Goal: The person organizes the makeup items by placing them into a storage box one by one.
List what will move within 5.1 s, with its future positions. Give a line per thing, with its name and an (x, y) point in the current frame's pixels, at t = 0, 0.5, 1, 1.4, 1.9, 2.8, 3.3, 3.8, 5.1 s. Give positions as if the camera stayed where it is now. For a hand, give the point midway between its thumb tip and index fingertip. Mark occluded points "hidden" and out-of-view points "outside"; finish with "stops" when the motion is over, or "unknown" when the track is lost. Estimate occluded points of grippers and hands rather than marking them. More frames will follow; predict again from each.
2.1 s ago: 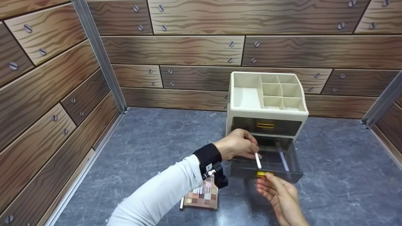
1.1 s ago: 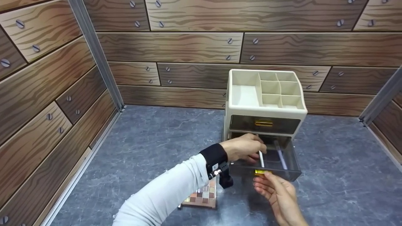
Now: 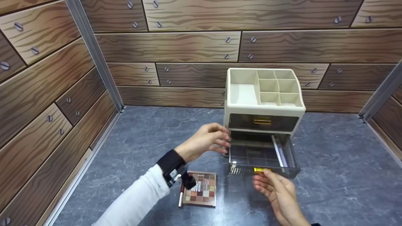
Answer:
dark red makeup pencil: (182, 190) (182, 190) (182, 190) (179, 188) (177, 187) (175, 184) (178, 180) (181, 178) (204, 173)
left hand: (233, 137) (212, 150) (201, 165) (193, 174) (190, 178) (187, 174) (193, 165) (198, 160) (221, 150)

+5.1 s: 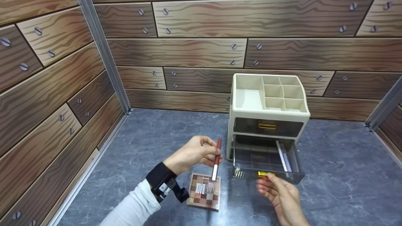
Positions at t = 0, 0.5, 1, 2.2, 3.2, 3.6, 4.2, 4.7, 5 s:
dark red makeup pencil: (217, 159) (225, 155) (235, 153) (250, 152) (260, 154) (262, 154) (258, 156) (268, 157) (273, 156)
left hand: (225, 153) (233, 149) (240, 147) (256, 150) (261, 152) (258, 147) (252, 146) (266, 148) (268, 148)

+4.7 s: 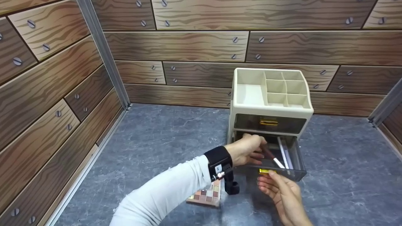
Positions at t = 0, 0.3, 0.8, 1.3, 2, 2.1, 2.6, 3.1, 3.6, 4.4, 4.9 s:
dark red makeup pencil: (269, 154) (275, 153) (263, 152) (246, 152) (246, 152) (246, 152) (246, 152) (246, 152) (246, 152) (246, 152) hidden
translucent drawer with gold handle: (268, 157) (268, 157) (268, 158) (268, 157) (268, 157) (268, 157) (268, 157) (268, 155) (268, 153) (264, 148) (264, 143)
left hand: (267, 145) (270, 144) (263, 135) (253, 99) (239, 92) (241, 93) (243, 94) stops
right hand: (271, 173) (270, 173) (270, 173) (271, 173) (270, 173) (271, 173) (271, 173) (271, 170) (271, 164) (268, 154) (267, 145)

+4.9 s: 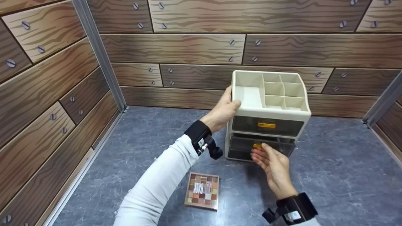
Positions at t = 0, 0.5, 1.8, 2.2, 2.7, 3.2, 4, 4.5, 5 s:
translucent drawer with gold handle: (256, 156) (256, 156) (257, 156) (257, 158) (258, 162) (259, 168) (260, 175) (262, 176) (263, 176)
right hand: (265, 147) (265, 142) (262, 157) (262, 162) (263, 169) (264, 177) (264, 187) (266, 190) (267, 188)

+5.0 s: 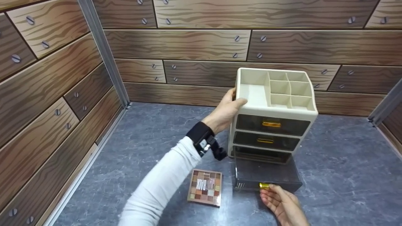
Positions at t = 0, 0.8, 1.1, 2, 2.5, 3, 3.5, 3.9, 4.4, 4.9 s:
eyeshadow palette: (205, 187) (205, 187) (205, 187) (206, 188) (207, 188) (205, 186) (210, 178) (217, 172) (235, 167) (245, 167)
left hand: (246, 97) (223, 151) (220, 172) (210, 190) (211, 191) (207, 191) (213, 182) (220, 175) (236, 169) (246, 170)

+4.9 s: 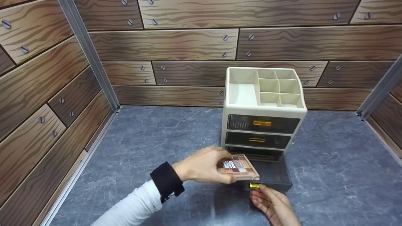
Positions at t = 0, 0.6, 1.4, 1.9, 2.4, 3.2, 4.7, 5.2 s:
eyeshadow palette: (237, 168) (254, 168) (254, 165) (253, 166) stops
left hand: (238, 170) (253, 171) (255, 172) (254, 173) (256, 171) (262, 144) (235, 89) (235, 90)

